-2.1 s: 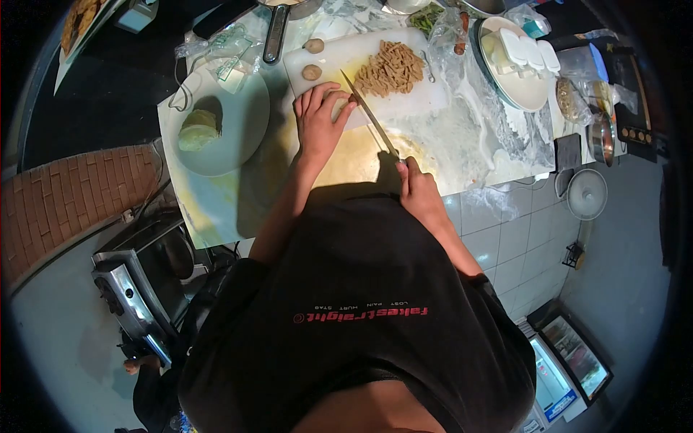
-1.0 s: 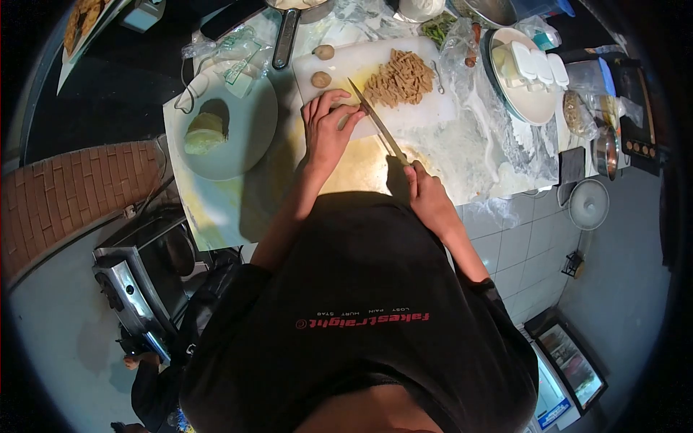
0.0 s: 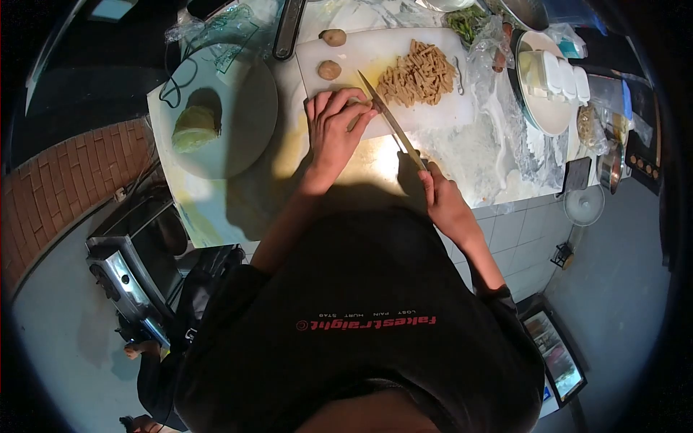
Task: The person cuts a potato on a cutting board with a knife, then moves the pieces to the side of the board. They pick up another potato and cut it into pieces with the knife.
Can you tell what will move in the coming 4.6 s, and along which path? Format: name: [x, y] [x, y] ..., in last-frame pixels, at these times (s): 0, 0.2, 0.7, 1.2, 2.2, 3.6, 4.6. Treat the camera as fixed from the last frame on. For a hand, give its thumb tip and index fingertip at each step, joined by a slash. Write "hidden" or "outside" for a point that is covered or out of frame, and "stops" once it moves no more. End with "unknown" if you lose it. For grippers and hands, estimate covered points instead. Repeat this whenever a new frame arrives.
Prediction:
kitchen knife: [397, 129] [398, 129] [389, 122] [379, 128] [386, 133] [382, 126] [379, 120]
right hand: [421, 173]/[425, 168] [421, 171]/[424, 168] [410, 162]/[416, 165] [397, 164]/[407, 161] [408, 178]/[410, 182] [402, 169]/[405, 168] [399, 174]/[407, 178]

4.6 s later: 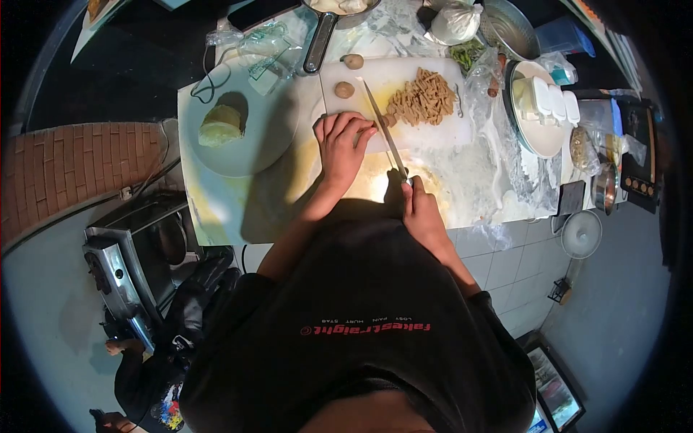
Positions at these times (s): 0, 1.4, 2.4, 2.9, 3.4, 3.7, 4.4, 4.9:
kitchen knife: [388, 135] [385, 136] [383, 136] [379, 140] [393, 151] [408, 143] [405, 148] [404, 149]
right hand: [404, 184]/[410, 190] [402, 184]/[408, 191] [396, 178]/[402, 186] [393, 176]/[404, 177] [410, 187]/[416, 186] [425, 187]/[430, 183] [423, 185]/[427, 183] [421, 186]/[423, 189]

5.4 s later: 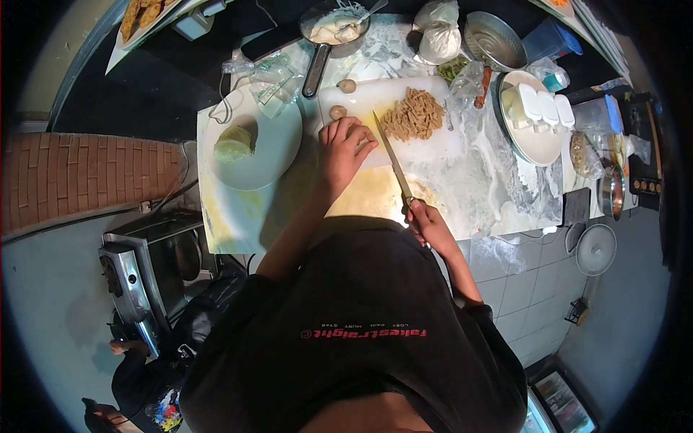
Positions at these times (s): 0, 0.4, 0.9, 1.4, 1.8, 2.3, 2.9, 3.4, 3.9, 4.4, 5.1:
kitchen knife: [397, 168] [392, 163] [391, 160] [391, 160] [390, 158] [385, 160] [385, 160] [385, 154] [399, 152] [393, 156] [390, 157]
right hand: [413, 200]/[411, 221] [410, 199]/[407, 207] [407, 200]/[406, 204] [407, 199]/[406, 206] [409, 195]/[407, 210] [405, 197]/[405, 207] [406, 195]/[405, 195] [402, 181]/[400, 193] [416, 187]/[422, 190] [409, 192]/[414, 197] [403, 191]/[410, 197]

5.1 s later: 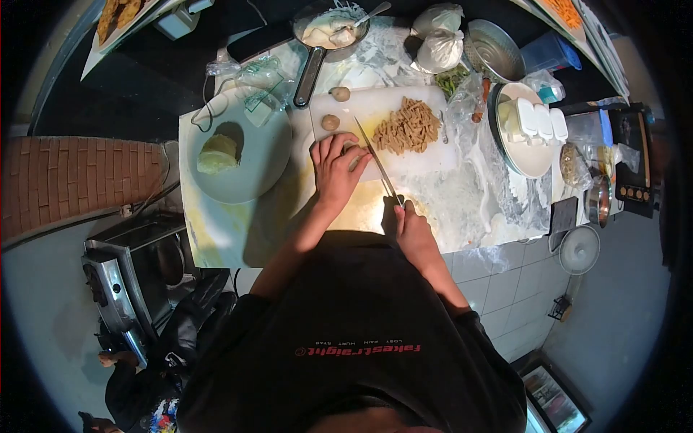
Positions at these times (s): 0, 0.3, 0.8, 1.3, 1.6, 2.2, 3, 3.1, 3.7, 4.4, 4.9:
small brown potato: [366, 152] [366, 153] [366, 151] [363, 150] [363, 150] [362, 149] [348, 145] [346, 150] [353, 147] [363, 146] [364, 147]
left hand: [370, 159]/[363, 155] [368, 159]/[362, 155] [366, 156]/[363, 152] [366, 155]/[363, 152] [365, 156]/[363, 153] [366, 155]/[363, 151] [354, 149]/[354, 139] [350, 154]/[352, 142] [357, 151]/[353, 142] [362, 153]/[360, 144] [363, 153]/[361, 145]
right hand: [397, 207]/[403, 212] [394, 202]/[404, 204] [404, 202]/[412, 204] [401, 203]/[408, 206] [399, 202]/[408, 202] [395, 190]/[404, 189] [404, 196]/[410, 198] [400, 198]/[403, 196] [402, 196]/[407, 199] [399, 198]/[402, 198] [397, 197]/[401, 199]

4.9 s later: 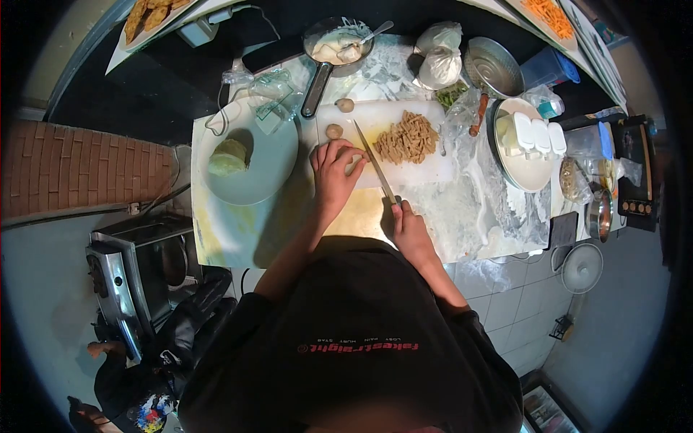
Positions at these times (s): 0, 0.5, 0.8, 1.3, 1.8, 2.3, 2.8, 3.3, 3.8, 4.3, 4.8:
right hand: [394, 206]/[398, 208] [394, 203]/[396, 209] [389, 202]/[398, 202] [402, 202]/[413, 204] [396, 202]/[400, 212] [391, 203]/[397, 211] [386, 200]/[396, 202] [404, 203]/[418, 203] [397, 210]/[403, 212] stops

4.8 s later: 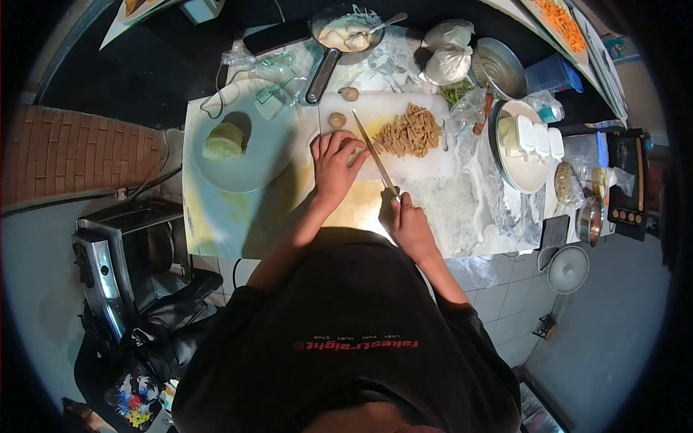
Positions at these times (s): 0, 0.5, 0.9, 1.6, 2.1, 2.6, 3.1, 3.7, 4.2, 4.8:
small brown potato: [365, 149] [364, 149] [362, 149] [357, 146] [349, 151] [350, 148] [365, 150] stops

